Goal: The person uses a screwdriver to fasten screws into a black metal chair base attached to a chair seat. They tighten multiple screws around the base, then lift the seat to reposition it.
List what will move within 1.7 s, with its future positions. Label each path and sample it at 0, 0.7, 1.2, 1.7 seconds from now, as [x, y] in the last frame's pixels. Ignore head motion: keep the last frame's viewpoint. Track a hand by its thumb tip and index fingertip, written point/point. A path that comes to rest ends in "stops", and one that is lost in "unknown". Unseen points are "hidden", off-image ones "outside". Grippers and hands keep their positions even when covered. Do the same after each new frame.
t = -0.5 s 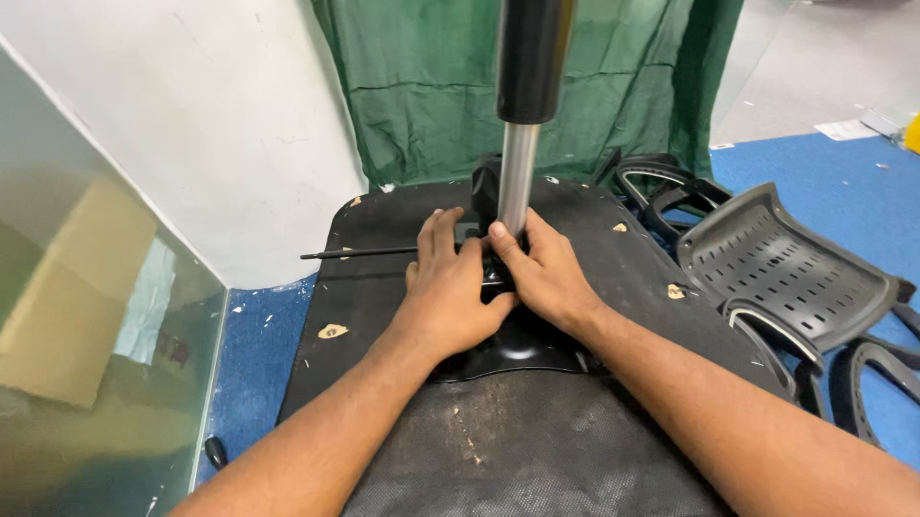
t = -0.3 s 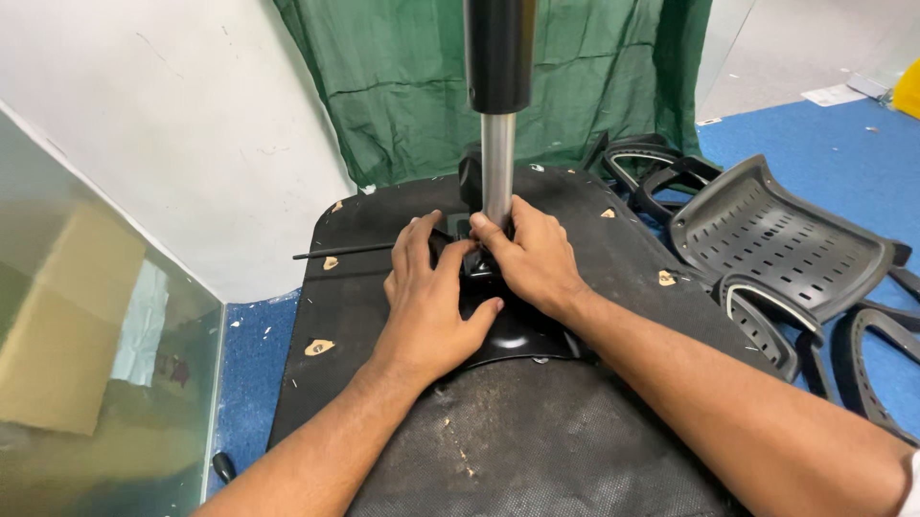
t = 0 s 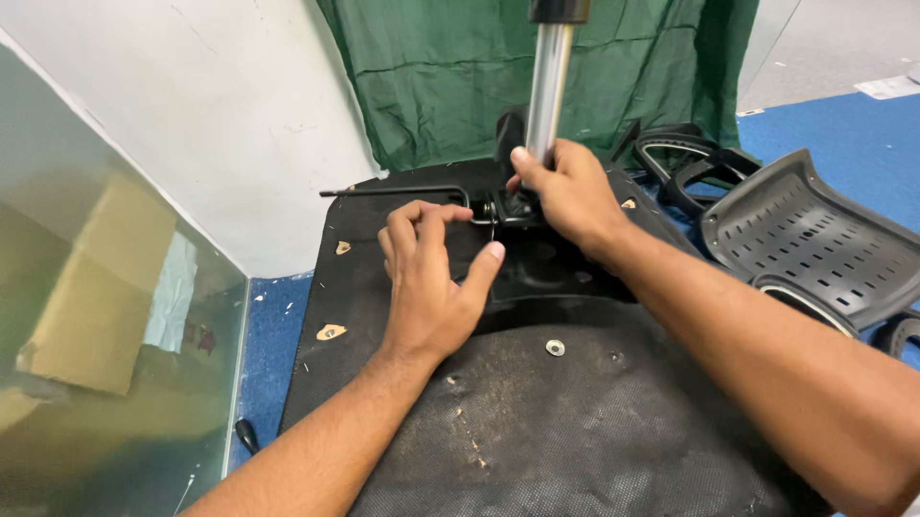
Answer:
black metal chair base plate with gas lift cylinder: [532, 215] [565, 104] [587, 119] [595, 150]
left hand: [493, 255]/[463, 216] [517, 304]/[477, 247] [516, 307]/[470, 248] [502, 293]/[496, 258]
right hand: [512, 150]/[514, 170] [582, 57]/[566, 68] [550, 109]/[546, 101] [568, 162]/[557, 163]

